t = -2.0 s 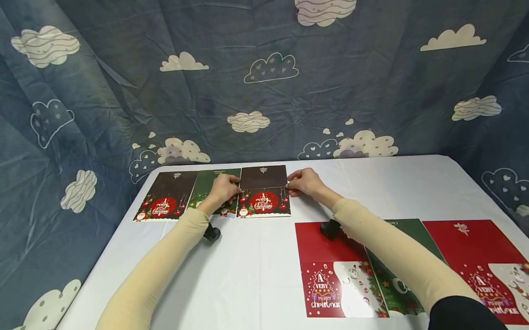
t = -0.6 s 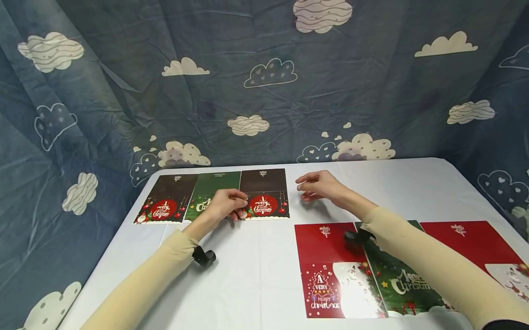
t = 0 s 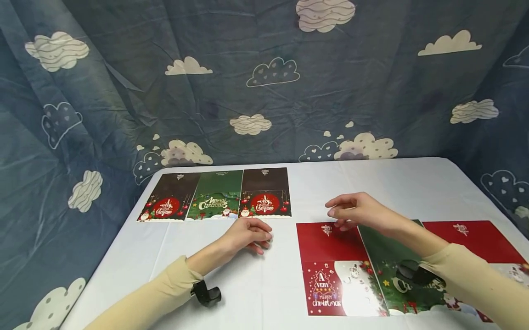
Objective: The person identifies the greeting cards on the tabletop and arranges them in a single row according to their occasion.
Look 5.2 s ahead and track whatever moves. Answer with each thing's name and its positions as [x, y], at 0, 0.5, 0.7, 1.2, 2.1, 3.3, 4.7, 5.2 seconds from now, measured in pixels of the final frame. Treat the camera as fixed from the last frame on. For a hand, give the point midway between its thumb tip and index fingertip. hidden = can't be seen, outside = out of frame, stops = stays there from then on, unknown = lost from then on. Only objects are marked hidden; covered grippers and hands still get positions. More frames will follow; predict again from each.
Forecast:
red Christmas card: [336, 262] [336, 262] [336, 262] [336, 262] [337, 261] [337, 265] [333, 234] [329, 203]
left hand: [279, 233] [299, 254] [303, 255] [306, 253] [303, 251] [315, 258] [308, 223] [305, 198]
right hand: [335, 211] [362, 238] [365, 244] [366, 247] [371, 246] [371, 249] [369, 226] [361, 197]

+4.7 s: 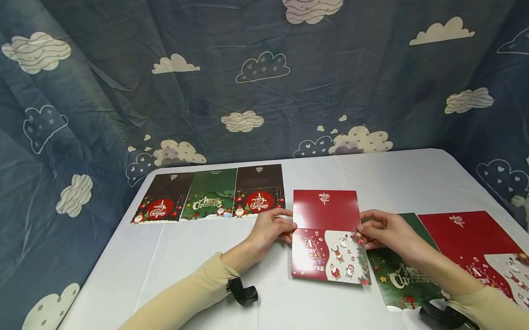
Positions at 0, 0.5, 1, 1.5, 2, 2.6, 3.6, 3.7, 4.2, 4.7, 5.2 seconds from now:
red Christmas card: [327, 231] [323, 199] [315, 184] [310, 180] stops
left hand: [303, 220] [299, 195] [295, 181] [293, 178] [293, 179] [293, 180] [316, 200] [324, 207] [356, 239] [366, 250] [371, 252]
right hand: [363, 222] [356, 192] [343, 177] [339, 174] [338, 176] [340, 178] [365, 181] [370, 186] [407, 212] [438, 235] [441, 240]

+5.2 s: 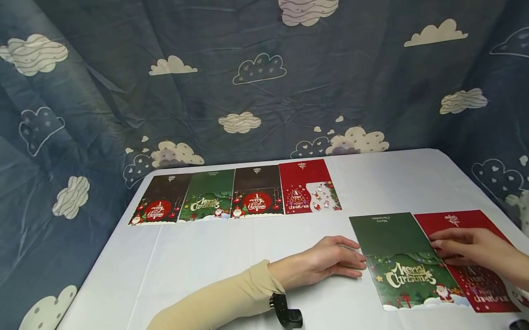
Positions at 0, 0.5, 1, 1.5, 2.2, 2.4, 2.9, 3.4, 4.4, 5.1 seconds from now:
green Merry Christmas card: [402, 254] [405, 254] [407, 246] [398, 221] [377, 186] [371, 183] [364, 178] [359, 177] stops
left hand: [367, 252] [377, 250] [378, 246] [368, 219] [350, 183] [347, 181] [340, 176] [339, 173] [336, 175] [346, 180]
right hand: [437, 239] [438, 240] [441, 234] [434, 212] [410, 178] [403, 174] [391, 169] [388, 169] [387, 171] [402, 168]

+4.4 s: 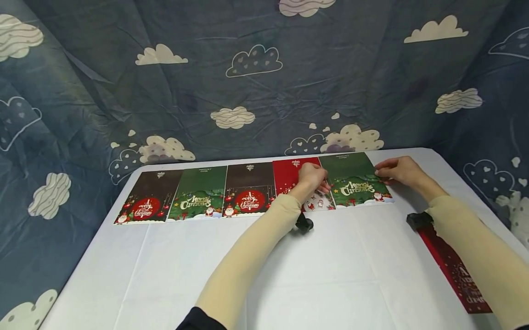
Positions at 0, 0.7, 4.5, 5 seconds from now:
red Christmas card: [471, 256] [471, 256] [468, 248] [461, 240]
left hand: [331, 174] [341, 179] [436, 246] [427, 232]
right hand: [382, 170] [398, 168] unknown

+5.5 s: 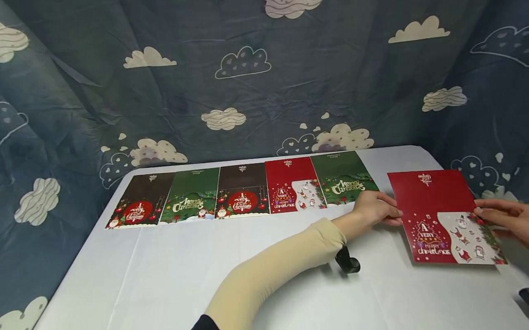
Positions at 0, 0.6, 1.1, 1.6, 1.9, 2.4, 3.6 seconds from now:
red Christmas card: [439, 213] [417, 183] [412, 173] [410, 168] [404, 168] [404, 168] [399, 168]
left hand: [405, 209] [388, 181] [385, 171] [384, 166] [385, 165] [384, 169] [376, 167]
right hand: [475, 205] [456, 177] [445, 165] [438, 162] [438, 162] [433, 162] [430, 162]

